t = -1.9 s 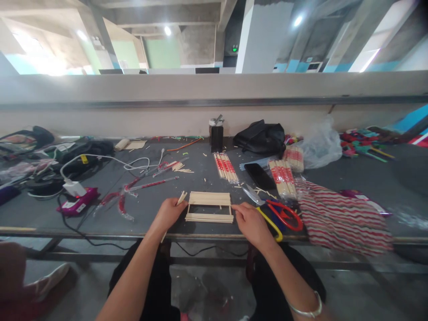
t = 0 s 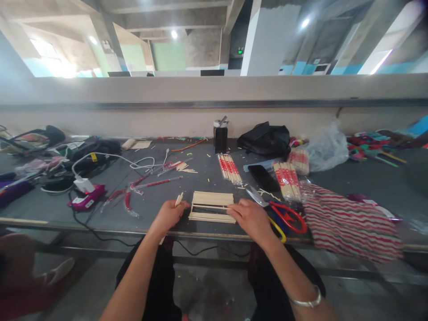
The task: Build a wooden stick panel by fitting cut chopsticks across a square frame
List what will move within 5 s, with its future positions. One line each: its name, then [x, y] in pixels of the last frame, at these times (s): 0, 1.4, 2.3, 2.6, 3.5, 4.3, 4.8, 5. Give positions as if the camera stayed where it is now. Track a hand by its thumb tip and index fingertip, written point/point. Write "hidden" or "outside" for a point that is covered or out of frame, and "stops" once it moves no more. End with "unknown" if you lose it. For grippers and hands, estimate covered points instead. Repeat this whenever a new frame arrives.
bunch of cut chopsticks: [173, 212] [178, 212] [178, 225] [191, 225] [194, 200] [182, 200] [192, 232] [194, 235]
left hand: [188, 202]/[189, 208] [194, 203]/[189, 212] [177, 198]/[188, 197] [188, 203]/[200, 202] [187, 192]/[194, 197] [173, 194]/[179, 189] [186, 208]/[190, 204] [189, 210]/[192, 207]
right hand: [229, 209]/[229, 210] [240, 211]/[234, 211] [222, 228]/[215, 225] [205, 250]/[219, 260] [227, 207]/[231, 213] [233, 205]/[231, 207] [230, 209]/[227, 210] [230, 209]/[227, 209]

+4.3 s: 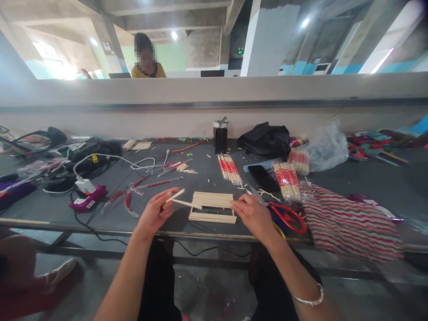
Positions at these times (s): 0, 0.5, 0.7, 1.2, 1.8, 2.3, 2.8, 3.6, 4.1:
bunch of cut chopsticks: [182, 201] [192, 232] [194, 236] [196, 236] [195, 236] [197, 235] [202, 226] [205, 217] [203, 223]
left hand: [173, 194]/[179, 190] [186, 209]/[190, 205] [189, 210]/[192, 208] [189, 210]/[192, 208] [190, 210]/[192, 208] [190, 210]/[192, 208] [187, 205]/[189, 199] [190, 203]/[191, 201] [192, 208]/[192, 207]
right hand: [233, 206]/[231, 207] [230, 209]/[226, 210] [230, 210]/[227, 209] [236, 208]/[232, 204] [243, 214]/[235, 214] [243, 212]/[235, 212] [227, 227]/[223, 231] [235, 214]/[230, 215] [237, 211]/[231, 212]

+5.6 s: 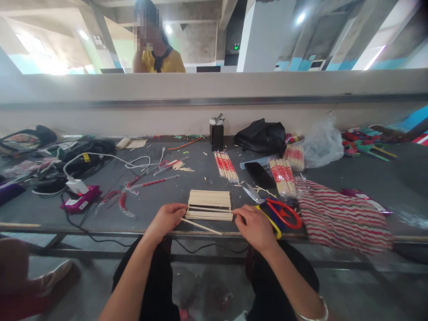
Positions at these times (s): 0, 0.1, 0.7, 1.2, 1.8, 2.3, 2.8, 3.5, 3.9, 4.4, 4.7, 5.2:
bunch of cut chopsticks: [201, 226] [201, 226] [201, 227] [201, 225] [207, 212] [209, 212] [209, 212] [209, 211] [209, 211] [209, 209] [209, 208] hidden
left hand: [188, 210]/[189, 209] [188, 211]/[190, 208] [188, 211]/[190, 207] [189, 210]/[189, 205] [188, 200]/[189, 196] [181, 193]/[185, 198] [185, 202]/[186, 212] [185, 205]/[185, 214] stops
right hand: [240, 215]/[233, 214] [240, 214]/[232, 213] [239, 213]/[232, 211] [240, 212]/[233, 211] [229, 216]/[225, 211] [232, 209]/[228, 212] [232, 211]/[229, 213] [240, 215]/[233, 215] stops

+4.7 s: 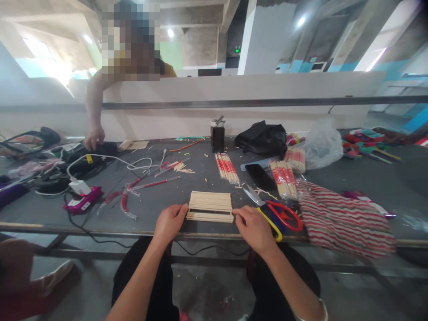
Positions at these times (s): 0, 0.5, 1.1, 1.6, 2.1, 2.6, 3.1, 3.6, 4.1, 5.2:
left hand: [187, 205]/[184, 220] [186, 204]/[185, 218] [186, 203]/[185, 215] [172, 183]/[180, 182] [178, 172]/[190, 169] [182, 172]/[191, 167] [182, 172]/[192, 168] [174, 171]/[187, 169] [180, 185]/[180, 185] [185, 192]/[187, 191]
right hand: [239, 215]/[232, 214] [242, 215]/[234, 210] [242, 214]/[233, 208] [238, 202]/[238, 190] [242, 180]/[240, 173] [238, 180]/[238, 171] [236, 180]/[236, 171] [235, 190]/[237, 182] [237, 203]/[233, 206] [238, 200]/[235, 202]

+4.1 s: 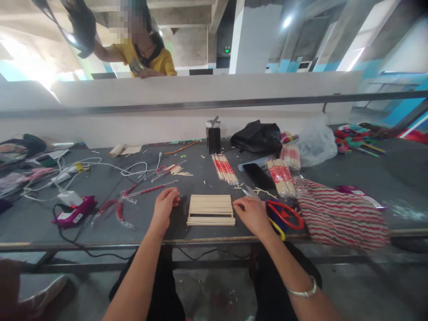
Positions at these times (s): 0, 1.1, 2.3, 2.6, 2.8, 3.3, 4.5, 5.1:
cut wooden chopstick: hidden hidden [211, 196] [211, 196] [211, 196] [211, 196] [203, 248] [220, 258]
left hand: [178, 190]/[179, 190] [184, 197]/[186, 196] [184, 202]/[191, 199] [184, 202]/[191, 199] [184, 202]/[192, 199] [183, 202]/[192, 199] [196, 218]/[202, 210] [227, 223]/[237, 223]
right hand: [237, 205]/[234, 208] [238, 202]/[236, 204] [238, 201]/[232, 200] [239, 201]/[231, 200] [238, 201]/[231, 200] [238, 201]/[231, 200] [259, 221]/[262, 205] [273, 214]/[269, 199]

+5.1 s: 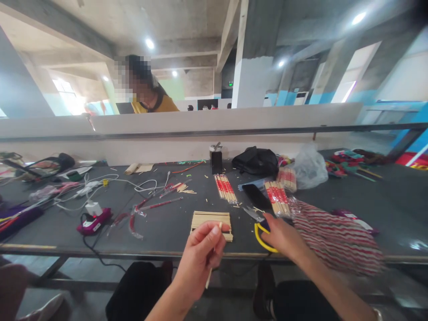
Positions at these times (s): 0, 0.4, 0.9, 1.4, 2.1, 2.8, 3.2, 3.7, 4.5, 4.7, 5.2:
red and yellow handled scissors: [265, 226] [279, 265] [275, 279] [278, 282] [278, 240] [264, 219] stops
cut wooden chopstick: [214, 254] [232, 246] [235, 252] [240, 258] [232, 253] [193, 207] [211, 209] [211, 209] [213, 213] stops
left hand: [220, 227]/[228, 229] [240, 239]/[243, 243] [242, 252]/[245, 252] [249, 260]/[254, 262] [236, 251]/[245, 248] [183, 197]/[181, 199] [195, 204]/[194, 206] [193, 204]/[193, 205] [192, 218]/[197, 214] stops
right hand: [268, 232]/[265, 218] [268, 271]/[258, 237] [269, 284]/[252, 243] [279, 274]/[252, 248] [272, 241]/[268, 224] [264, 218]/[263, 208] [230, 209]/[228, 208] [229, 208]/[228, 207] [235, 213]/[230, 207] stops

